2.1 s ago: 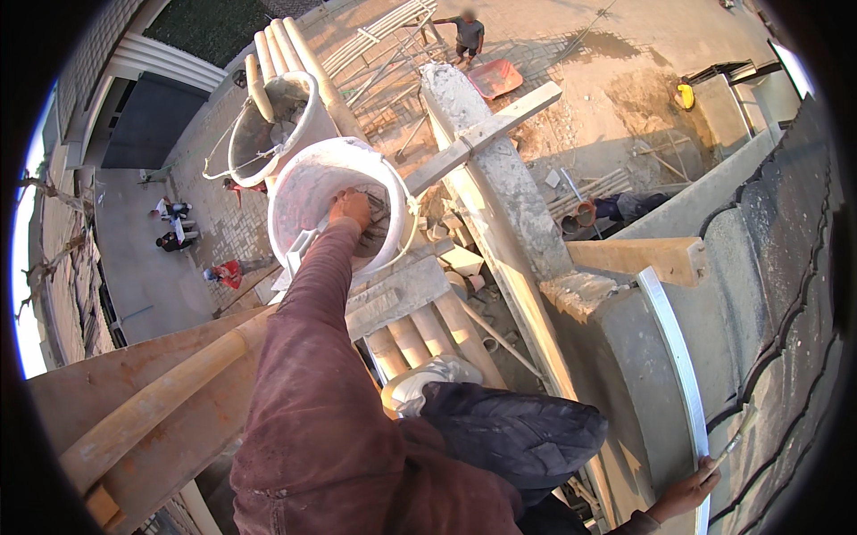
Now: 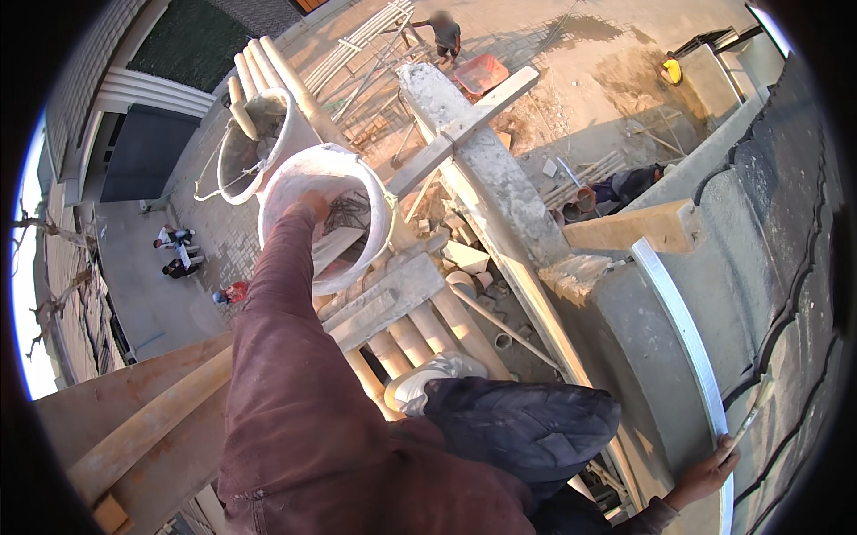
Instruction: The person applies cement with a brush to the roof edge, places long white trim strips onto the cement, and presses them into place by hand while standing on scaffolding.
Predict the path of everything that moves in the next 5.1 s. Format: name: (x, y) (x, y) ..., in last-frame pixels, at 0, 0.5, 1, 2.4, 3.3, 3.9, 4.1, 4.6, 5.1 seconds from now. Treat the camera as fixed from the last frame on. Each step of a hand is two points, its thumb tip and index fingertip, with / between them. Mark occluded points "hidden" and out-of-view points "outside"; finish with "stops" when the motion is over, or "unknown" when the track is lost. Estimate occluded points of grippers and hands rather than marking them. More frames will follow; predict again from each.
wooden-handled paintbrush: (747, 421) (749, 424) (749, 421) (744, 425) (741, 400) (747, 395) (746, 400) (749, 404) (752, 406)
left hand: (329, 209)/(323, 206) (328, 210)/(327, 206) (342, 210)/(337, 213) (338, 207)/(339, 208) (402, 192)/(399, 186) (469, 151)/(459, 138) (420, 125)/(405, 115) (603, 262)/(588, 247) (717, 410)/(717, 404)
right hand: (733, 441)/(727, 439) (733, 442)/(727, 439) (734, 441)/(728, 439) (731, 443)/(724, 443) (719, 427)/(717, 442) (722, 416)/(723, 421) (723, 420)/(723, 425) (727, 432)/(722, 440) (728, 432)/(724, 441)

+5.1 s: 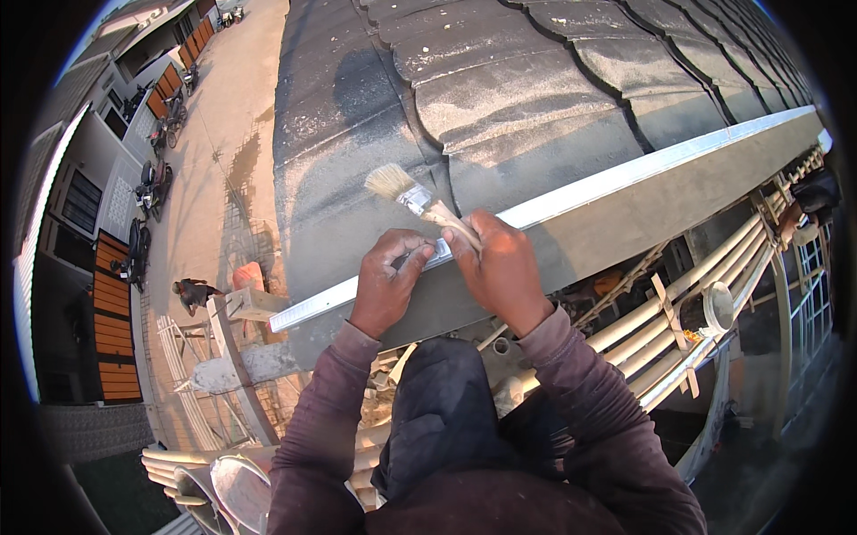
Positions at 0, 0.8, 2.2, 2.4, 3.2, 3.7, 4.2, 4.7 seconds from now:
wooden-handled paintbrush: (422, 203) (439, 204) (454, 239) (441, 226) (446, 224) (432, 245) (421, 207) (425, 241)
small metal nail: (400, 261) (412, 267) (417, 265) (417, 266) (409, 262) (437, 253) stops
left hand: (429, 252)/(429, 248) (438, 263)/(438, 253) (439, 261)/(433, 255) (439, 261)/(433, 257) (418, 260)/(412, 243) (354, 238)/(350, 214) unknown
right hand: (451, 238)/(472, 236) (473, 258)/(484, 248) (470, 291)/(485, 280) (461, 288)/(476, 274) (462, 286)/(480, 281) (459, 288)/(478, 283) (456, 272)/(475, 265) (453, 274)/(475, 271)

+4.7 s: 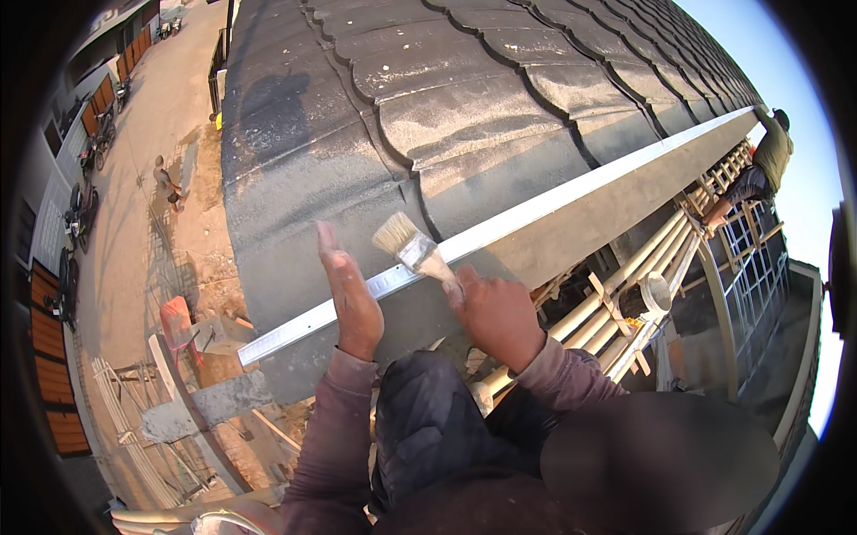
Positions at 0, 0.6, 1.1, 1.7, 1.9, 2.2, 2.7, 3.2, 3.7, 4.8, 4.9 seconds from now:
wooden-handled paintbrush: (418, 251) (419, 250) (420, 198) (441, 216) (462, 248) (503, 288) (476, 314) (414, 382) outside outside outside
right hand: (449, 281)/(467, 277) (451, 277)/(468, 272) (454, 268)/(472, 266) (476, 269)/(479, 278) (503, 280)/(472, 311) (552, 327)/(512, 337) (535, 359)/(519, 366) (465, 422)/(453, 407) (464, 420)/(442, 403) (511, 232)/(508, 207) (505, 221)/(503, 197)

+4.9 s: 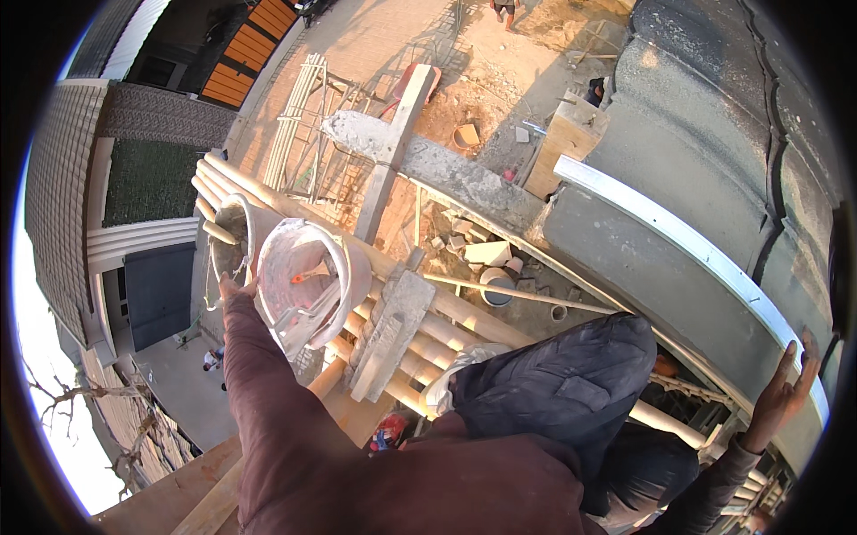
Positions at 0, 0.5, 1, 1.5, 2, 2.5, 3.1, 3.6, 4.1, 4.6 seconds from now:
gray bucket of cement with trowel: (237, 243) (237, 239) (238, 235) (237, 234) (240, 213) (258, 120) (309, 125) (545, 509) hidden hidden
left hand: (223, 270)/(233, 278) (225, 267)/(235, 274) (245, 254)/(238, 262) (252, 250)/(250, 260) (248, 229)/(236, 240) (235, 163)/(227, 165) (247, 196)/(260, 187) (255, 478)/(249, 391) unknown
right hand: (797, 345)/(809, 329) (665, 342)/(688, 313) (636, 334)/(664, 292) (650, 329)/(669, 285) (645, 332)/(666, 286) (637, 319)/(654, 284) (591, 291)/(598, 267) (645, 504)/(644, 468) (724, 526)/(692, 513) (615, 534)/(630, 496)

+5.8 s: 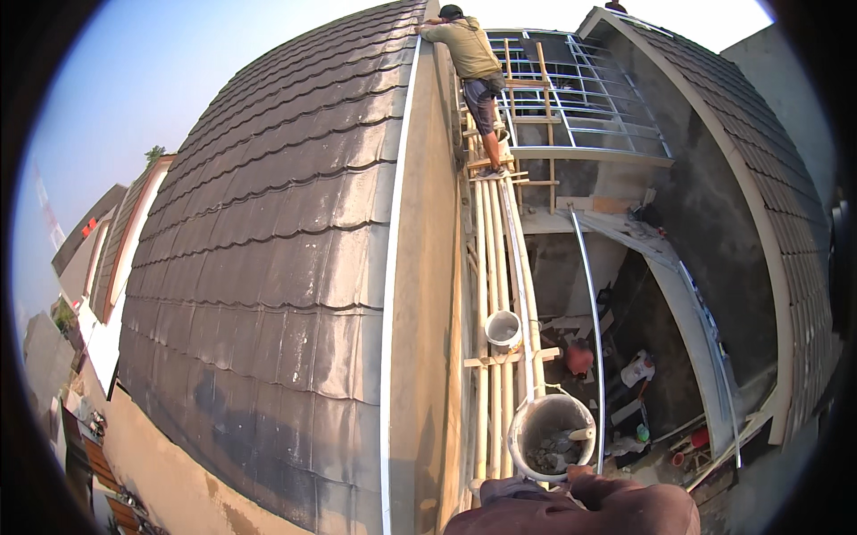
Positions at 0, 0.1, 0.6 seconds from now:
gray bucket of cement with trowel: (553, 436) (557, 439) (582, 456)
left hand: (429, 495)/(426, 496) (428, 499)/(426, 500) outside
right hand: (564, 469)/(560, 471) (569, 474)/(567, 477) (575, 487)/(579, 489)

